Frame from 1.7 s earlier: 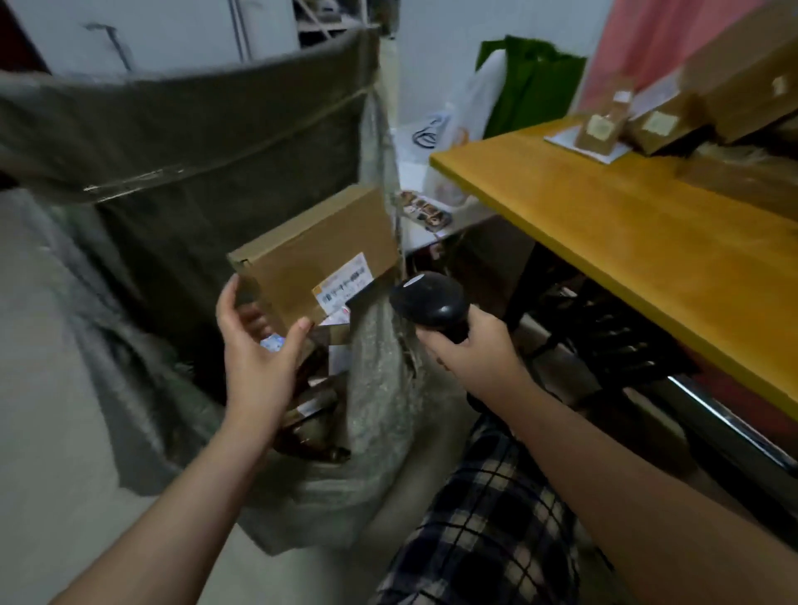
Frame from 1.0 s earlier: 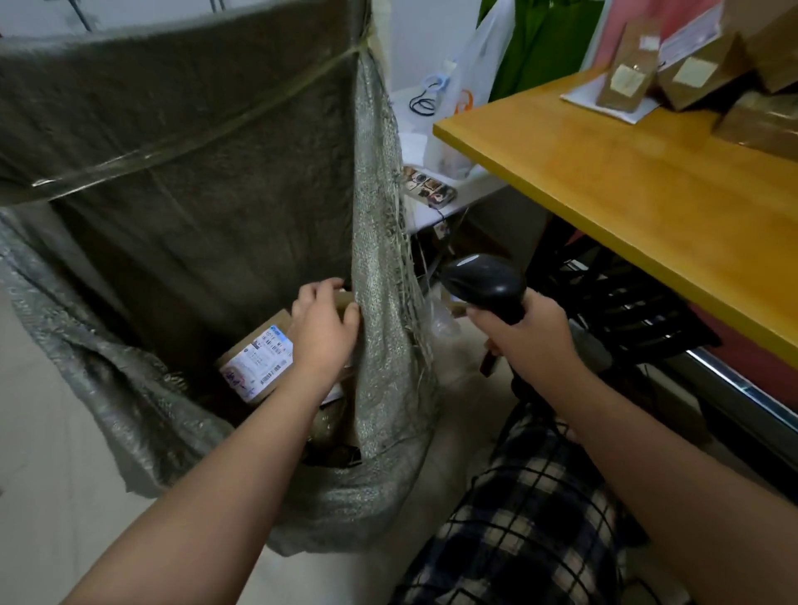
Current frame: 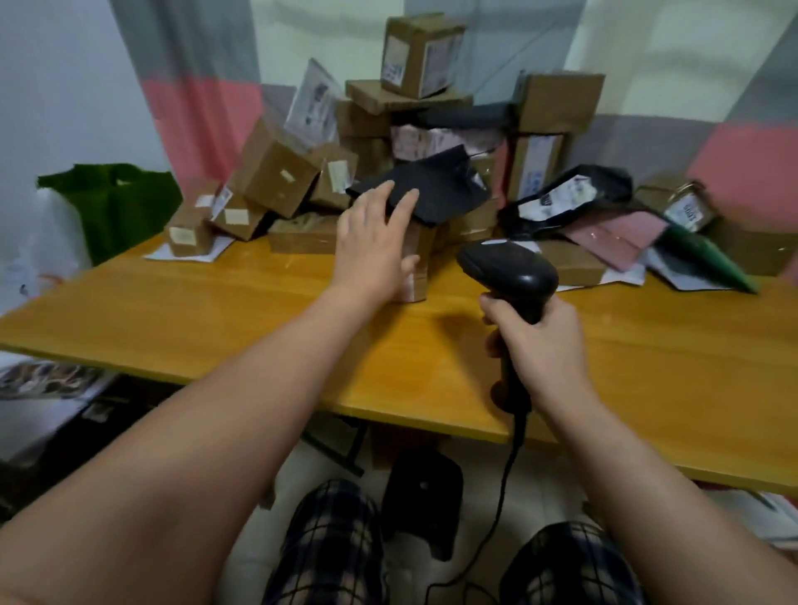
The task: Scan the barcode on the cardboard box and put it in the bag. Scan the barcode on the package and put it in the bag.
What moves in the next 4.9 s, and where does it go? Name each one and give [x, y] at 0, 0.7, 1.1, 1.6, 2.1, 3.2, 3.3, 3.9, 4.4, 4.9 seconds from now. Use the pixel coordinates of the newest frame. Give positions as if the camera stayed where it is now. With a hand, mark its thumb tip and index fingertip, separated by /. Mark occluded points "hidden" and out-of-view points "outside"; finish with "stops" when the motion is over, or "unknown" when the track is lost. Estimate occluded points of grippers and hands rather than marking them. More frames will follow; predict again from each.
black barcode scanner: [516, 299] [540, 296] [508, 355] [510, 360] [492, 323] [435, 324] [432, 324] [116, 471] outside outside
black plastic mailer labeled 060: [430, 186] [479, 202] [402, 322] [421, 337] [426, 302] [348, 278] [345, 279] outside outside outside
left hand: [414, 250]/[406, 187] [407, 175]/[402, 169] [353, 336]/[334, 313] [404, 337]/[393, 331] [369, 285]/[371, 288] [316, 275]/[320, 266] [314, 275]/[319, 266] outside outside outside
right hand: [483, 299]/[488, 302] [505, 299]/[509, 298] [476, 344]/[479, 345] [484, 344]/[481, 363] [458, 316]/[464, 305] [399, 322]/[405, 342] [396, 325]/[404, 346] [74, 515]/[88, 489] outside outside

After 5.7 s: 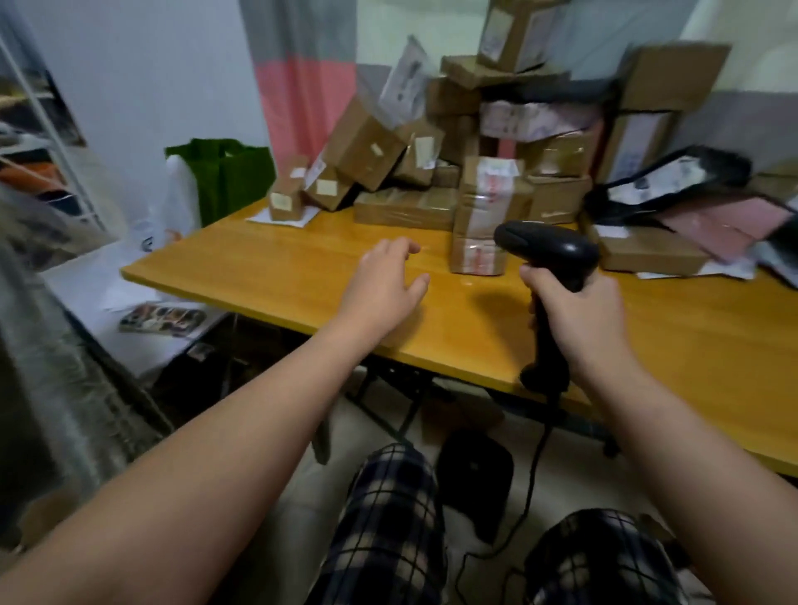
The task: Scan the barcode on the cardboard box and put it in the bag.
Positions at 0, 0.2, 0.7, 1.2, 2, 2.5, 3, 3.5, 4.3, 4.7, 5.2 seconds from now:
black barcode scanner: [552, 274] [603, 247] [618, 248] [579, 269] [619, 256] [483, 270] [197, 386] [146, 467] [135, 337] [209, 365] [230, 383]
small taped cardboard box: [486, 216] [487, 215] [494, 221] [477, 240] [476, 248] [392, 252] [14, 464] outside outside [69, 553] [31, 582]
large gray-green woven sack: [56, 405] [56, 405] [56, 405] [56, 405] [56, 405] [56, 405] [56, 405] [56, 405] outside outside outside
left hand: [429, 269]/[416, 244] [500, 213]/[469, 180] [505, 185]/[478, 174] [453, 206]/[434, 194] [444, 197]/[433, 199] [349, 205]/[339, 208] outside outside outside [111, 507]/[91, 477] [89, 476]/[69, 455]
right hand: [517, 261]/[524, 282] [567, 234]/[566, 257] [588, 236]/[586, 254] [545, 271]/[549, 272] [576, 264]/[594, 286] [448, 283]/[465, 301] [168, 415]/[176, 420] [101, 514]/[130, 478] [100, 397]/[99, 374] [168, 440]/[170, 409] [181, 445]/[204, 409]

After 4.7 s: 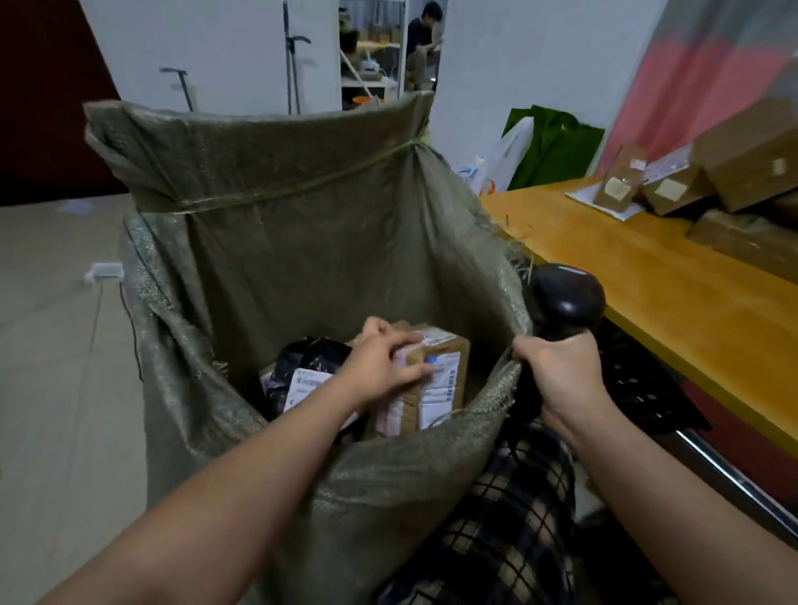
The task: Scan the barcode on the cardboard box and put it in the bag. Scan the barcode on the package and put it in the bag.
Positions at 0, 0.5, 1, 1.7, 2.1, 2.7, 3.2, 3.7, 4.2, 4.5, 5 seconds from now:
black barcode scanner: [564, 309] [556, 331] [564, 271] [635, 332] outside outside outside outside outside outside outside
small taped cardboard box: [421, 380] [410, 384] [391, 343] [391, 343] hidden hidden hidden hidden hidden hidden hidden
large gray-green woven sack: [318, 343] [312, 337] [295, 315] [282, 287] stops
left hand: [432, 367]/[421, 339] [436, 338]/[418, 316] [476, 294]/[484, 289] [525, 360]/[502, 343] outside outside outside outside outside outside outside
right hand: [506, 348]/[509, 325] [505, 357]/[515, 339] [510, 304]/[519, 283] [598, 333]/[610, 332] outside outside outside outside outside outside outside

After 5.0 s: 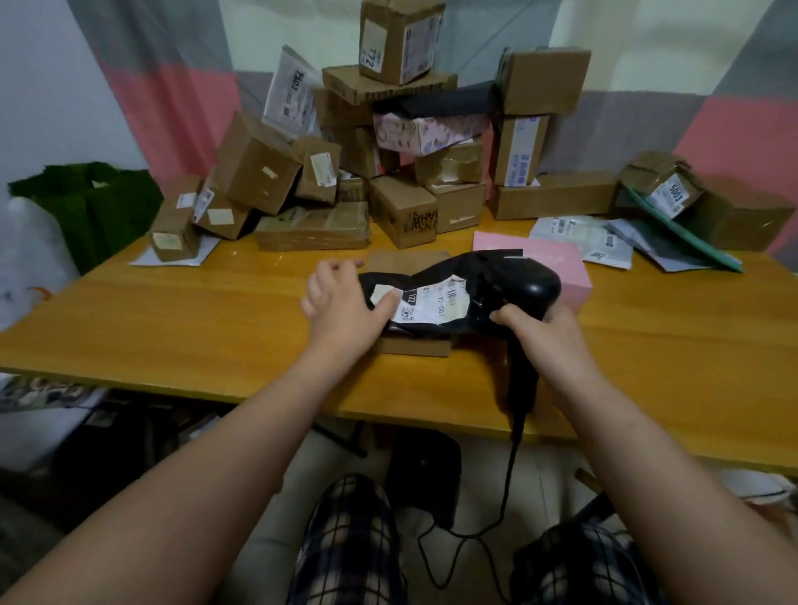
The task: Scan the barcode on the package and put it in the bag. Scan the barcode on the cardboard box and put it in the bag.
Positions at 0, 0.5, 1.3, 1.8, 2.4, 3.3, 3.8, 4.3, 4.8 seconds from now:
black barcode scanner: [524, 306] [565, 289] [484, 279] [466, 282] [61, 476] [56, 550] [402, 390] [507, 357] [477, 371]
black plastic mailer labeled 122: [430, 301] [439, 302] [395, 231] [375, 231] outside outside outside stops
flat cardboard box with blue-white label: [409, 312] [409, 312] [409, 312] [409, 312] [409, 312] [409, 312] [409, 312] [406, 313] [354, 366]
left hand: [396, 286]/[360, 255] [460, 278]/[449, 264] [375, 194]/[374, 192] [355, 195]/[349, 185] outside outside [307, 385]/[286, 351] [448, 372]/[413, 315] [322, 421]/[340, 373]
right hand: [490, 309]/[495, 309] [526, 290]/[537, 281] [451, 279]/[455, 302] [433, 289]/[439, 305] [12, 517]/[39, 517] [15, 590]/[49, 588] [369, 393]/[381, 409] [477, 350]/[477, 374] [452, 368]/[453, 392]

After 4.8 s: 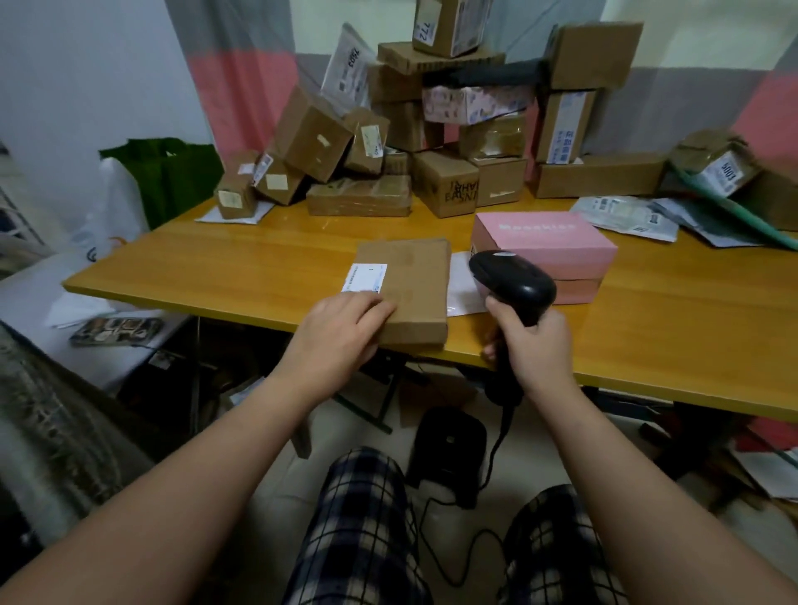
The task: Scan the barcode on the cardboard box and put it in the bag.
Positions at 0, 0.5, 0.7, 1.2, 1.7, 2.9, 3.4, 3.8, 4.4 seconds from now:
black barcode scanner: [515, 303] [459, 308] [431, 324] [435, 332] [315, 351] [138, 424] [408, 317] [609, 311] [673, 238]
flat cardboard box with blue-white label: [399, 291] [348, 245] [345, 245] [347, 246] [221, 288] hidden outside hidden hidden
pink cardboard box: [545, 254] [545, 254] [545, 254] [545, 254] [545, 254] [545, 254] [545, 254] [567, 258] [515, 237]
left hand: [365, 349]/[384, 303] [318, 273]/[300, 259] [313, 280]/[283, 258] [313, 280]/[279, 249] [199, 366]/[157, 347] outside [320, 328]/[307, 296] [523, 285]/[513, 233] [479, 254]/[466, 243]
right hand: [490, 300]/[490, 322] [427, 319]/[440, 304] [406, 338]/[417, 338] [411, 344]/[422, 354] [293, 377]/[301, 364] [113, 449]/[132, 437] [380, 335]/[393, 329] [569, 308]/[583, 312] [635, 220]/[641, 214]

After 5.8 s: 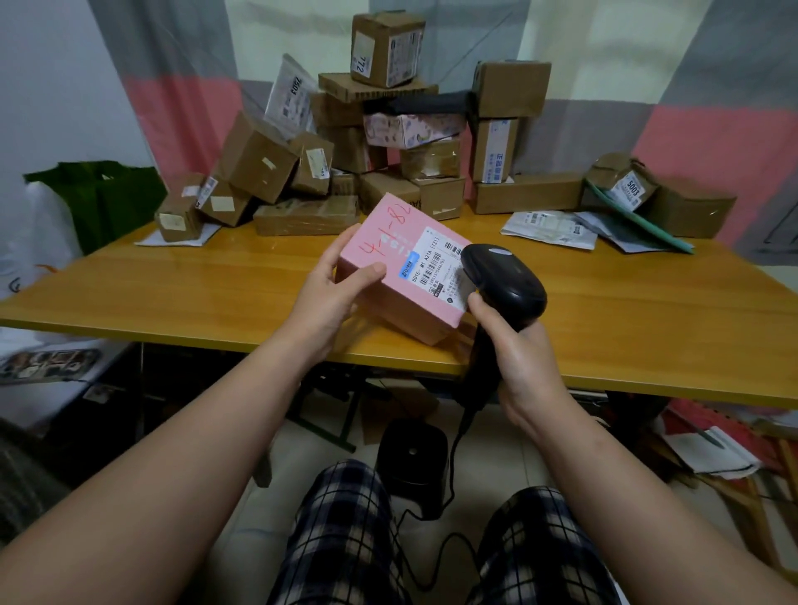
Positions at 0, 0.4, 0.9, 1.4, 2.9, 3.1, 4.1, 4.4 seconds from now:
black barcode scanner: [504, 302] [476, 315] [482, 326] [436, 315] [39, 486] [91, 414] [119, 384] [133, 406]
pink cardboard box: [408, 267] [399, 261] [406, 263] [366, 260] outside outside hidden hidden
large gray-green woven sack: [31, 480] [31, 480] [31, 480] [31, 480] outside outside outside outside
left hand: [384, 265]/[363, 225] [387, 237]/[361, 203] [384, 237]/[362, 206] [361, 259]/[320, 217] outside outside outside [35, 532]/[41, 540]
right hand: [469, 294]/[476, 277] [444, 322]/[452, 318] [451, 332]/[458, 349] [405, 328]/[412, 331] [13, 551]/[27, 513] [51, 469]/[48, 451] [86, 438]/[100, 410] [104, 446]/[112, 435]

